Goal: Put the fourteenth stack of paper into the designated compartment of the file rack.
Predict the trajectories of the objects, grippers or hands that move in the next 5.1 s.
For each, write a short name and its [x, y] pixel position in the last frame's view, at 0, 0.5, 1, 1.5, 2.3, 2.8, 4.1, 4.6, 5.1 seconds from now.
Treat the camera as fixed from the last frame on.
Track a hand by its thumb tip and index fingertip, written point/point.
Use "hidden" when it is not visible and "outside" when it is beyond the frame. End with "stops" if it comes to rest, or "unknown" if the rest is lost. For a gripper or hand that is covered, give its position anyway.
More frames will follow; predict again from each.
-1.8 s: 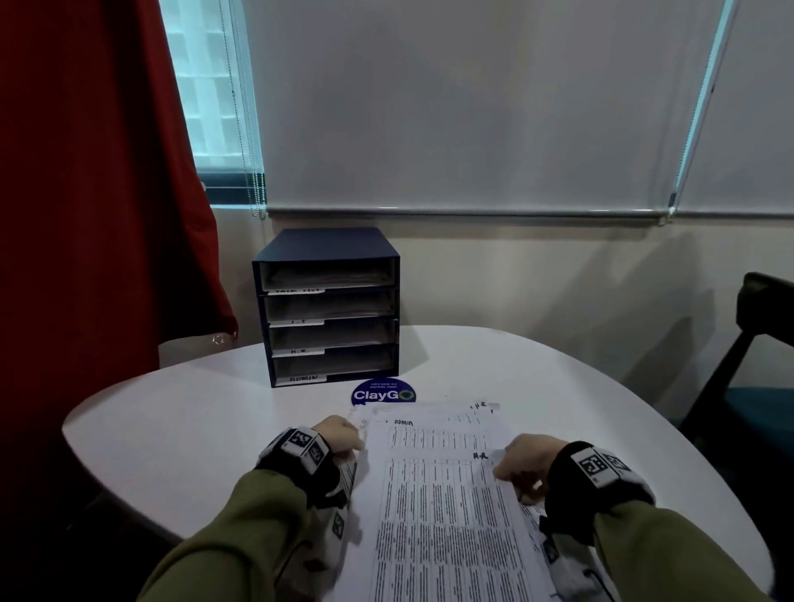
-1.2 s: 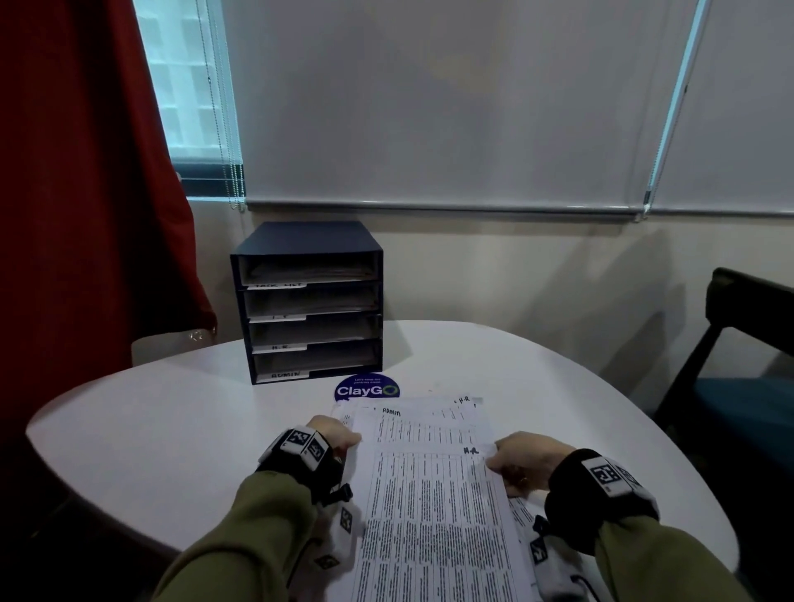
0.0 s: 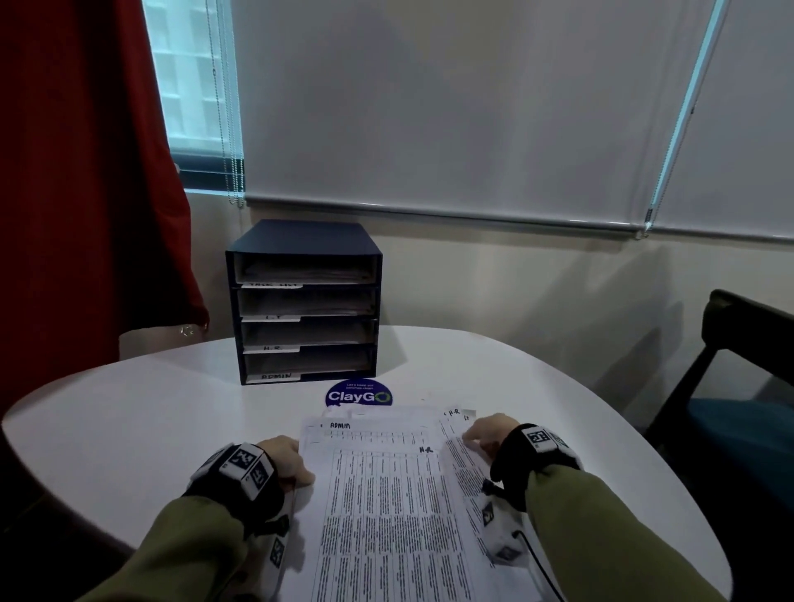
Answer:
printed papers marked H.R.: [387, 521] [475, 413] [515, 405] [469, 404] [399, 531] [386, 511] [356, 393] [311, 372] [313, 342]
left hand: [308, 482]/[306, 473] [305, 473]/[295, 465] [295, 473]/[289, 461] [295, 473]/[287, 465] [307, 483]/[302, 468] [316, 467]/[300, 450] [295, 412]/[297, 394] [254, 380]/[247, 384] [262, 357]/[270, 356]
right hand: [463, 437]/[462, 434] [529, 361]/[530, 360] [586, 369]/[592, 358] [547, 354]/[553, 335] [446, 471]/[439, 417] [434, 442]/[432, 433] [431, 411]/[418, 394] [377, 389]/[376, 378] [363, 358]/[361, 358]

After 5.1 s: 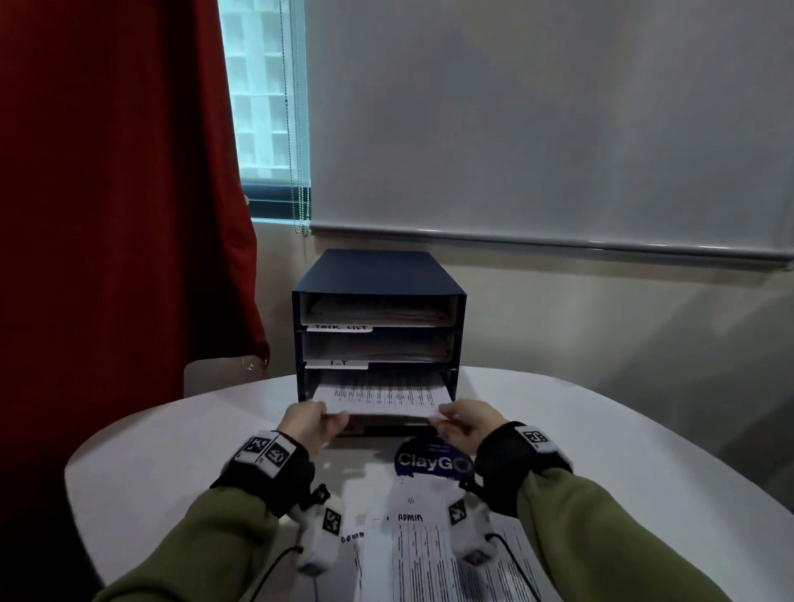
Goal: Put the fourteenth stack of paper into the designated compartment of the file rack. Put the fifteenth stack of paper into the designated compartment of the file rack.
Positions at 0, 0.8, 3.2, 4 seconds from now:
printed papers marked Admin: [428, 559] outside outside outside
left hand: [326, 413]/[334, 411] [374, 521]/[392, 515] [352, 580]/[332, 524] [245, 351]/[257, 346]
right hand: [440, 419]/[439, 420] [597, 581]/[594, 587] [585, 600]/[588, 591] [595, 574]/[576, 552]

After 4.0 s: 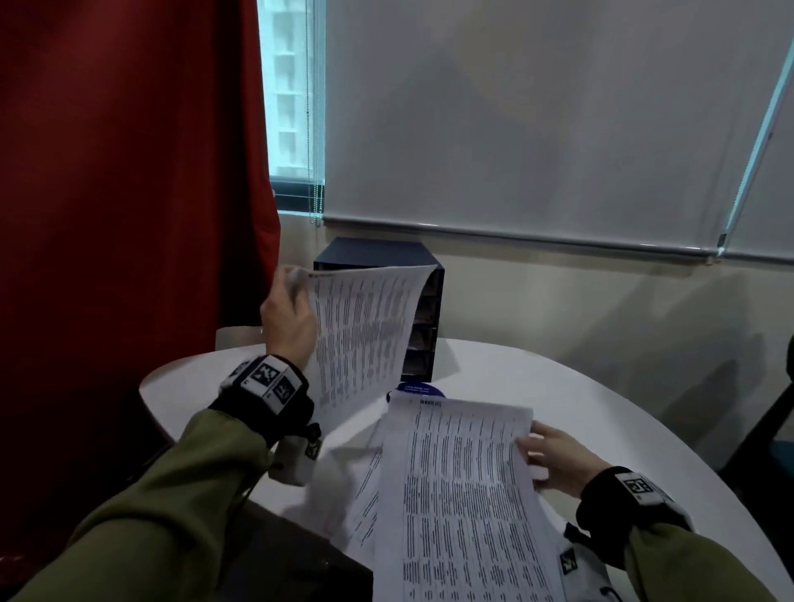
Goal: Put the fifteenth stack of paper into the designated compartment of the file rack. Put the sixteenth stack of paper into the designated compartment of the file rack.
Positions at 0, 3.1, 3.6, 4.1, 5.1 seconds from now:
printed papers marked Admin: [462, 499] [376, 366] stops
printed papers marked Task List: [494, 418] [494, 418] [457, 473] [479, 497] [498, 533]
right hand: [515, 446]/[504, 433] [420, 380]/[418, 377] [513, 456]/[514, 456] [531, 472]/[538, 466] [561, 511]/[564, 510]

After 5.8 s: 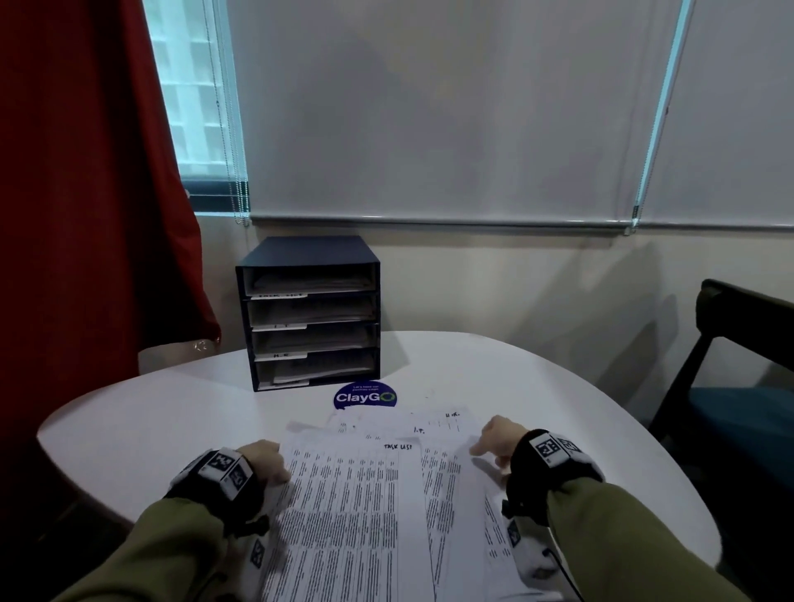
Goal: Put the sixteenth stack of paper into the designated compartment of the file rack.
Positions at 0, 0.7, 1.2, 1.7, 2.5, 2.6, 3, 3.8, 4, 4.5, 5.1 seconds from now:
printed papers marked Task List: [347, 521] [344, 513] [337, 523] [340, 526] [337, 534] [337, 534] [341, 525] [341, 514] [343, 517] [342, 522] [367, 451]
printed sheet marked I.T.: [416, 433] [445, 467] [381, 440] stops
printed sheet marked H.R.: [449, 418] [452, 460] [455, 497] [457, 498] [444, 517] stops
left hand: [286, 475]/[279, 463] [292, 454]/[302, 448] [282, 477]/[281, 475] [287, 480]/[288, 474] [287, 477]/[284, 472] [286, 481]/[282, 474] [286, 479]/[283, 475] [288, 479]/[283, 475] [288, 480]/[285, 476] [298, 453]/[284, 458] [295, 363]/[305, 380]
right hand: [476, 452]/[482, 448] [470, 430]/[467, 426] [457, 463]/[463, 452] [470, 452]/[477, 458] unknown

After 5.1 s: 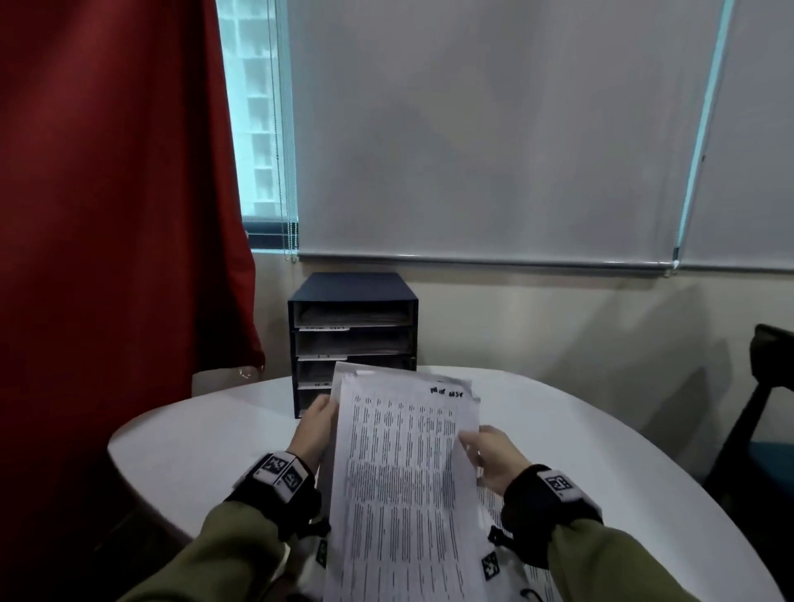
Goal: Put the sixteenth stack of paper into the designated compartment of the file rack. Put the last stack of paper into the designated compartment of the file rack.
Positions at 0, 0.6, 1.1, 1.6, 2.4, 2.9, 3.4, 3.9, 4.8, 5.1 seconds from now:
printed papers marked Task List: [403, 484] [403, 412] [377, 388] [359, 344] [357, 311] hidden hidden hidden hidden hidden
printed sheet marked I.T.: [421, 471] [421, 471] [421, 471] [421, 471] [421, 471] [421, 471] [392, 551] [381, 472] [360, 434] [359, 409]
left hand: [339, 393]/[347, 410] [344, 408]/[338, 385] [321, 411]/[329, 403] [304, 370]/[318, 367] [318, 329]/[327, 326] [344, 485]/[343, 465] [344, 490]/[341, 474] [322, 375]/[323, 384] [315, 350]/[321, 374] [313, 401]/[319, 401]
right hand: [461, 447]/[459, 445] [444, 423]/[450, 410] [441, 419]/[429, 409] [406, 353]/[401, 354] [411, 342]/[402, 341] [479, 497]/[481, 501] [470, 504]/[476, 499] [440, 485]/[443, 486] [410, 426]/[404, 432] [409, 410]/[408, 417]

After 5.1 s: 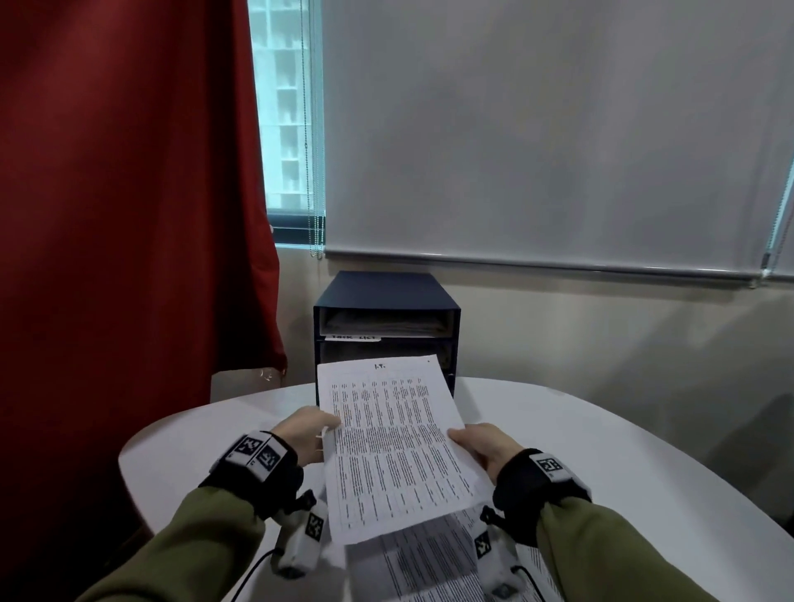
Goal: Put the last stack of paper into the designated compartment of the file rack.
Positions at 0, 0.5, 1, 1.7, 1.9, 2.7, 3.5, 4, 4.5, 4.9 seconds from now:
printed sheet marked I.T.: [395, 444] [391, 390] [393, 356] stops
printed sheet marked H.R.: [416, 565] [416, 565] [416, 565] [416, 565] outside [403, 461] [391, 387] stops
printed sheet marked Admin: [511, 518] [511, 518] [511, 518] [511, 518] [511, 518] [511, 518] [511, 518] [511, 518] outside [443, 524]
left hand: [339, 426]/[346, 426] [343, 409]/[350, 410] [346, 357]/[346, 357] [370, 531]/[369, 502] [382, 495]/[375, 498] [342, 448]/[342, 452] [349, 390]/[345, 392] [388, 448]/[389, 453] [465, 539]/[445, 538] [365, 488]/[368, 490]
right hand: [449, 440]/[448, 448] [433, 381]/[439, 398] [436, 370]/[430, 366] [526, 552]/[530, 561] [540, 564]/[542, 547] [456, 445]/[457, 438] [431, 402]/[429, 403] [486, 457]/[483, 462] [577, 553]/[586, 545] [522, 508]/[530, 506]

